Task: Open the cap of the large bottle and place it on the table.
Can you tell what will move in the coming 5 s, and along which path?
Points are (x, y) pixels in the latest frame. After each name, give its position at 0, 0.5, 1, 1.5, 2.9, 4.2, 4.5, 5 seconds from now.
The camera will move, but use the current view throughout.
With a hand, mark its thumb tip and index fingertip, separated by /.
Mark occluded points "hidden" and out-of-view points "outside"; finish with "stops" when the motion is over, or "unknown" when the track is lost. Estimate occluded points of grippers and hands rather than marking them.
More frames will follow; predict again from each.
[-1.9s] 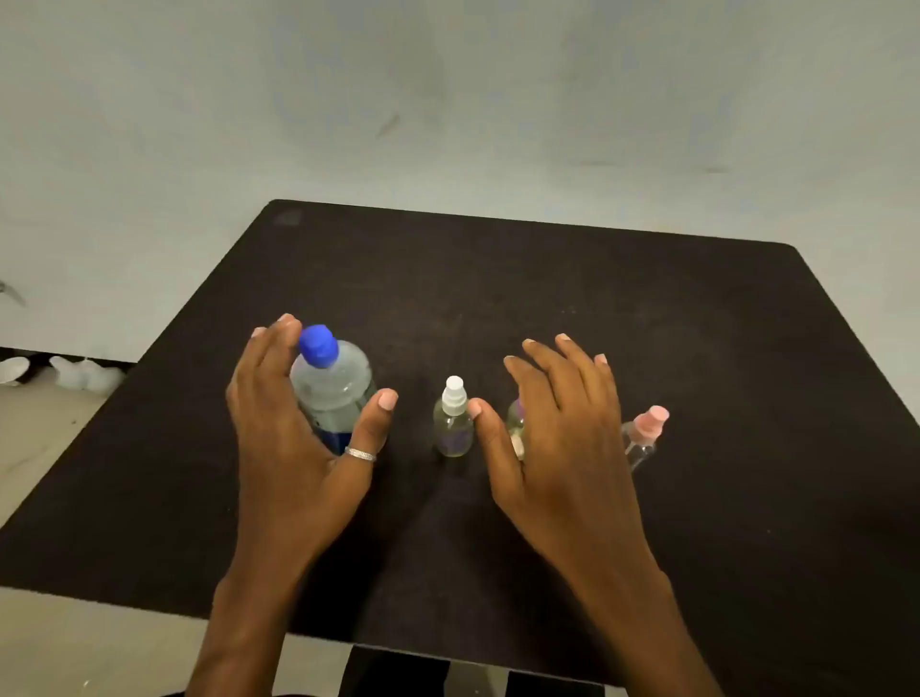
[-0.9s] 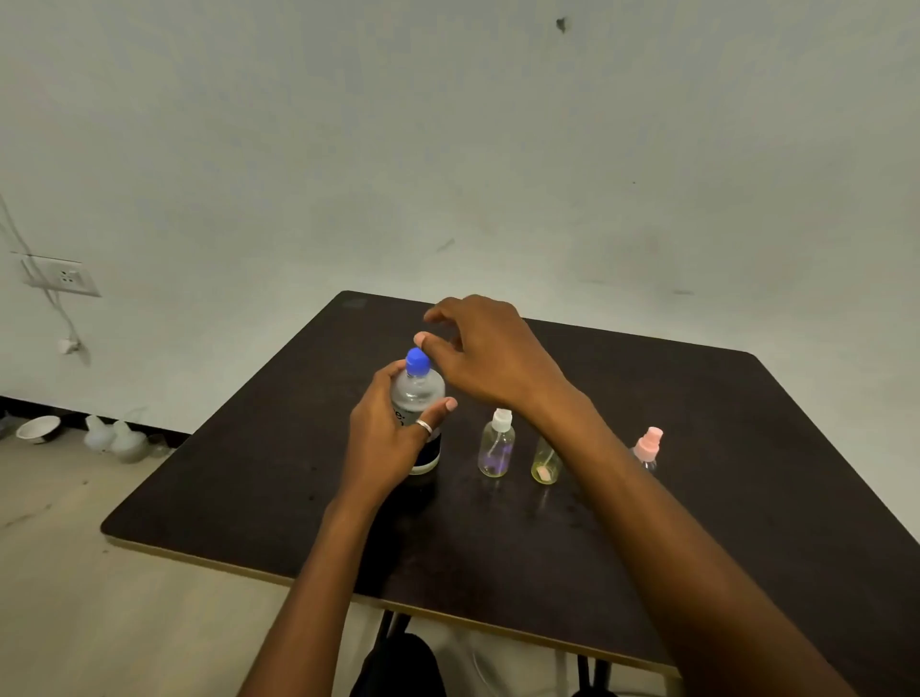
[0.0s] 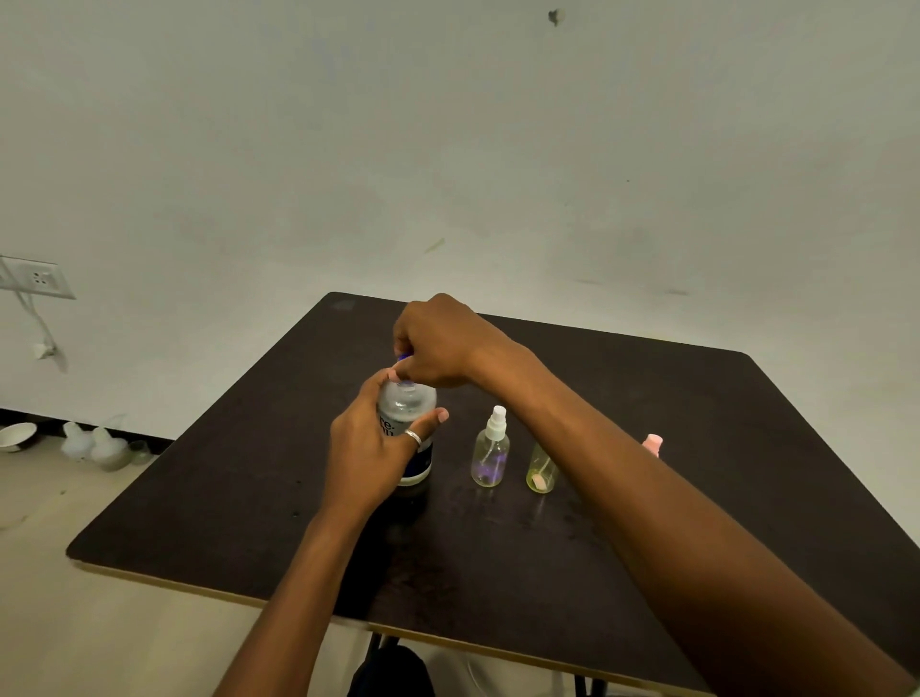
right hand: (401, 368)/(407, 363) (384, 354)/(422, 361) (400, 369)/(398, 366) (377, 341)/(426, 352) (402, 371)/(390, 372) (393, 359)/(402, 353) (402, 373)/(387, 364) (394, 358)/(408, 354)

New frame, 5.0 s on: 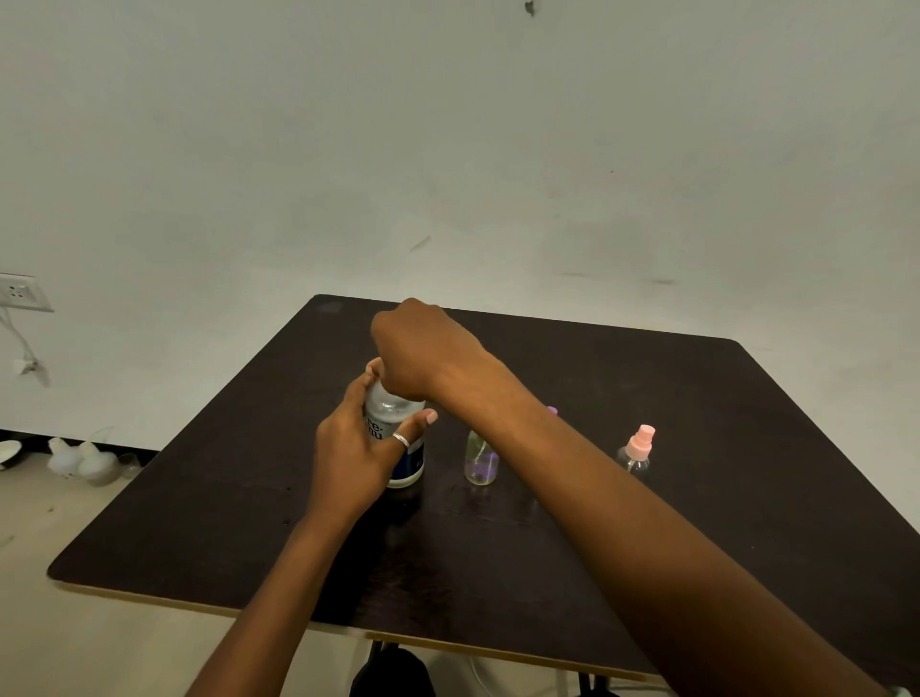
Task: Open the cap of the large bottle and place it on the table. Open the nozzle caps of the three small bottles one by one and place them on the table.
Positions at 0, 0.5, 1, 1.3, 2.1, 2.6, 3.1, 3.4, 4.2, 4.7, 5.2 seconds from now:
blue bottle cap: (390, 362) (392, 359) (417, 358) (420, 371) (428, 405) stops
left hand: (430, 413)/(387, 366) (433, 413)/(393, 373) (430, 414)/(388, 369) (431, 416)/(389, 368) (433, 415)/(392, 368) (426, 420)/(341, 369) (509, 476)/(460, 417) (520, 455)/(484, 415) (509, 456)/(487, 435) (514, 454)/(487, 428) (513, 456)/(488, 437)
right hand: (380, 359)/(394, 354) (401, 366)/(375, 369) (422, 371)/(414, 358) (427, 395)/(426, 390) (431, 364)/(434, 354) (476, 365)/(476, 359) (475, 395)/(489, 398) (472, 408)/(500, 410) (482, 425)/(485, 419) (473, 413)/(497, 415) (487, 430)/(479, 436)

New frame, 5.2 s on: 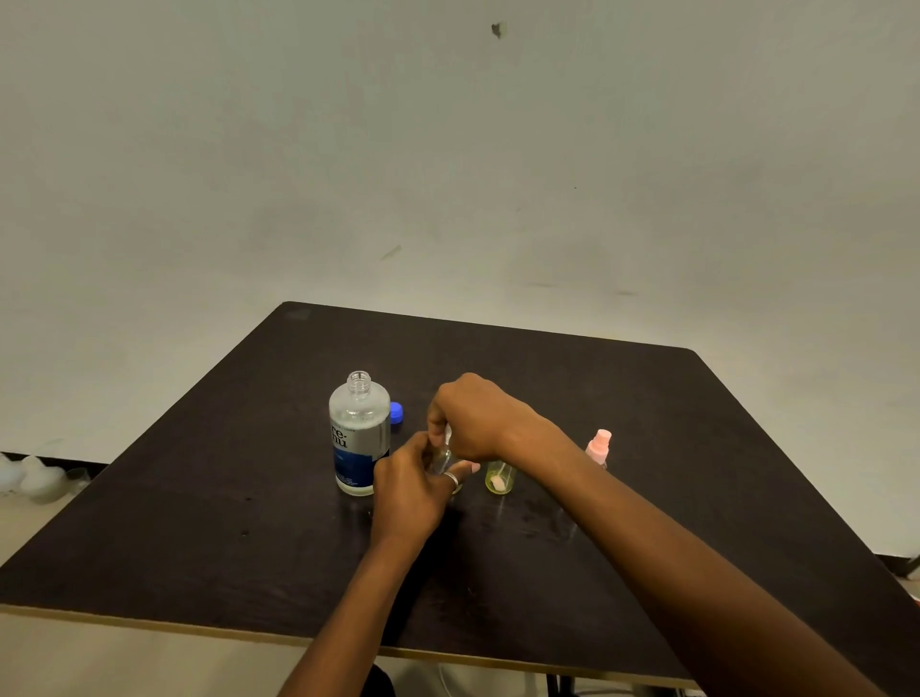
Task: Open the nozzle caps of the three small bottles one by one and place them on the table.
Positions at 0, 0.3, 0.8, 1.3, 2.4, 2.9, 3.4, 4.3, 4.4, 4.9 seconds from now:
white spray nozzle cap: (447, 434) (447, 432) (448, 428) (447, 430) hidden (465, 370) (447, 375) (434, 410) (434, 411) (415, 424)
left hand: (477, 462)/(453, 444) (474, 461)/(450, 446) (477, 463)/(454, 442) (477, 463)/(452, 441) (478, 463)/(453, 437) stops
right hand: (451, 436)/(443, 442) (429, 415)/(459, 419) (439, 434)/(439, 423) (447, 432)/(443, 425) (443, 429)/(459, 427) (468, 379)/(450, 383) (457, 383)/(440, 370) (453, 426)/(446, 405) (454, 427)/(447, 407) (440, 416)/(452, 388)

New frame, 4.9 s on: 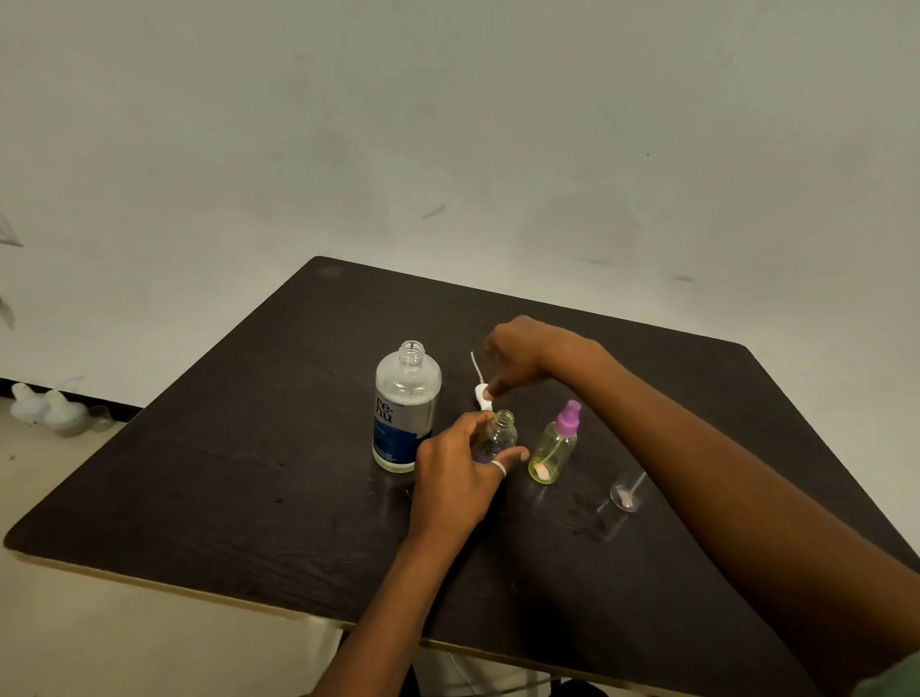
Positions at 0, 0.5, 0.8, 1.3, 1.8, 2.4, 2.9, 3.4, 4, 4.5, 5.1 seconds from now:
purple spray nozzle cap: (569, 417) (569, 417) hidden hidden hidden (587, 424) (586, 435) (586, 436) (601, 418) (669, 340) (557, 392)
left hand: (526, 451)/(497, 413) (528, 452)/(499, 410) (534, 467)/(467, 401) (577, 495)/(529, 425) (595, 476)/(578, 446) (596, 477)/(577, 445) (594, 477)/(572, 447) (596, 477)/(574, 450) (595, 478)/(568, 442) stops
right hand: (484, 396)/(496, 366) (540, 425)/(540, 406) (554, 421)/(558, 423) (566, 432)/(575, 433) (562, 437)/(587, 432) (565, 433)/(585, 429) (588, 440)/(570, 444) (591, 442)/(576, 448) (590, 428)/(591, 429) (643, 353)/(624, 351) (545, 419)/(559, 399)

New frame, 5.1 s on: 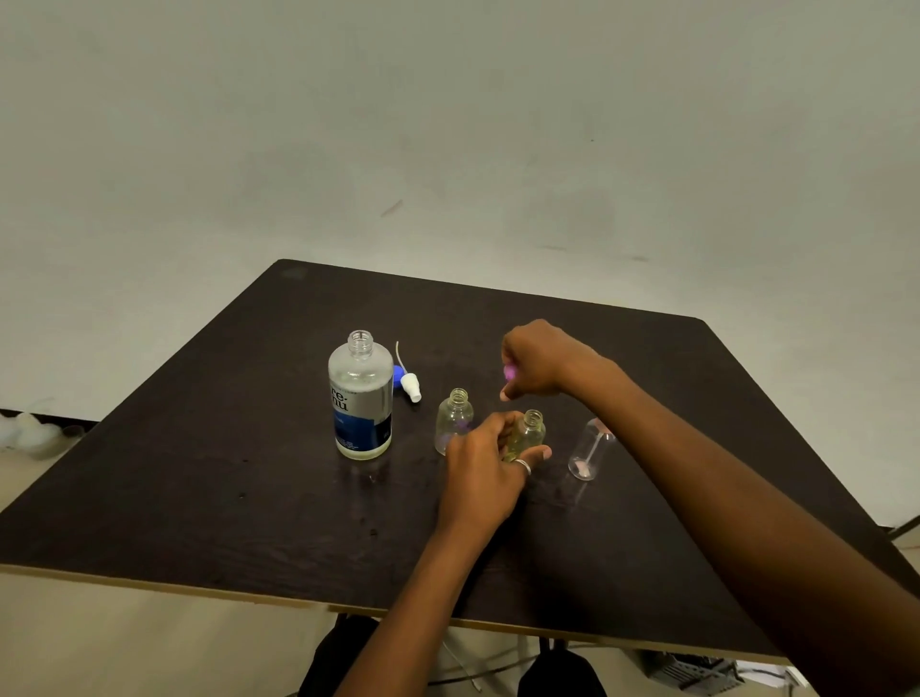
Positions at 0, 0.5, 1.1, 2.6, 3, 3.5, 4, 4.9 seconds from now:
purple spray nozzle cap: (512, 372) (505, 391) (507, 388) (517, 391) stops
left hand: (548, 451)/(521, 415) (548, 451)/(521, 413) (548, 451)/(521, 412) (543, 465)/(504, 409) (546, 477)/(498, 420) (641, 474)/(601, 420) (629, 459)/(610, 429) (625, 461)/(602, 434)
right hand: (502, 398)/(515, 378) (508, 394)/(509, 390) (507, 398)/(512, 388) (575, 400)/(582, 372) (581, 419)/(596, 398) (596, 430)/(611, 423) (592, 426)/(623, 423) (616, 433)/(602, 420)

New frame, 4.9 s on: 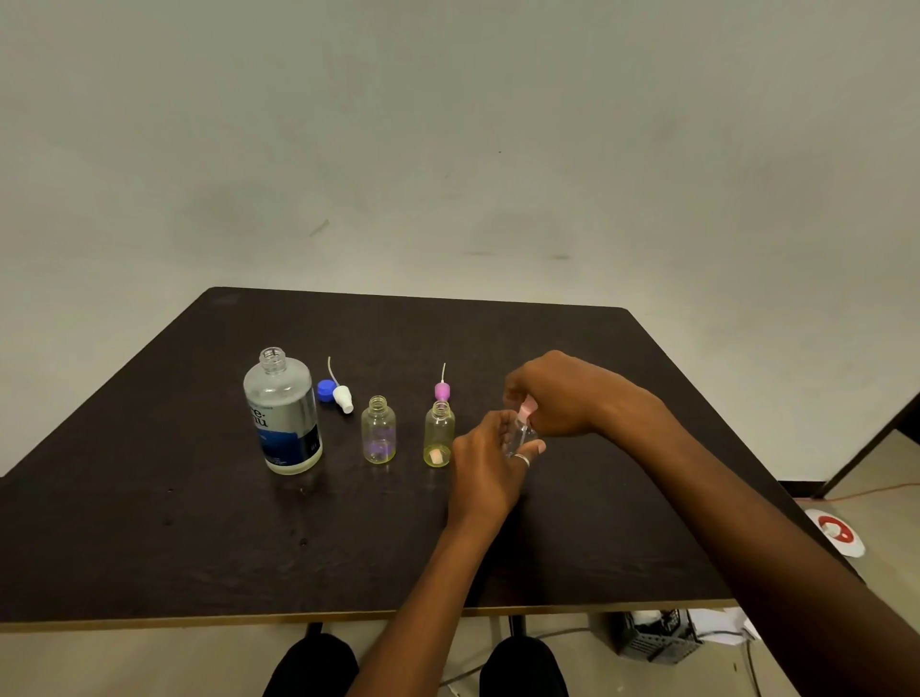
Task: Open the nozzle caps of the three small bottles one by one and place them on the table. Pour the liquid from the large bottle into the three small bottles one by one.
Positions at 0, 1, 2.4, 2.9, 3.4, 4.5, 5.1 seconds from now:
peach-pink spray nozzle cap: (528, 410) (528, 407) (517, 363) (498, 391) stops
left hand: (541, 444)/(519, 421) (542, 444)/(520, 420) (541, 444)/(516, 412) (540, 445)/(519, 413) (542, 445)/(527, 411) (545, 476)/(489, 433) (398, 450)/(338, 418)
right hand: (526, 418)/(514, 408) (530, 418)/(519, 413) (513, 378)/(512, 361) (494, 410)/(496, 386) (497, 410)/(496, 378) (538, 421)/(545, 396) (490, 344)/(485, 344)

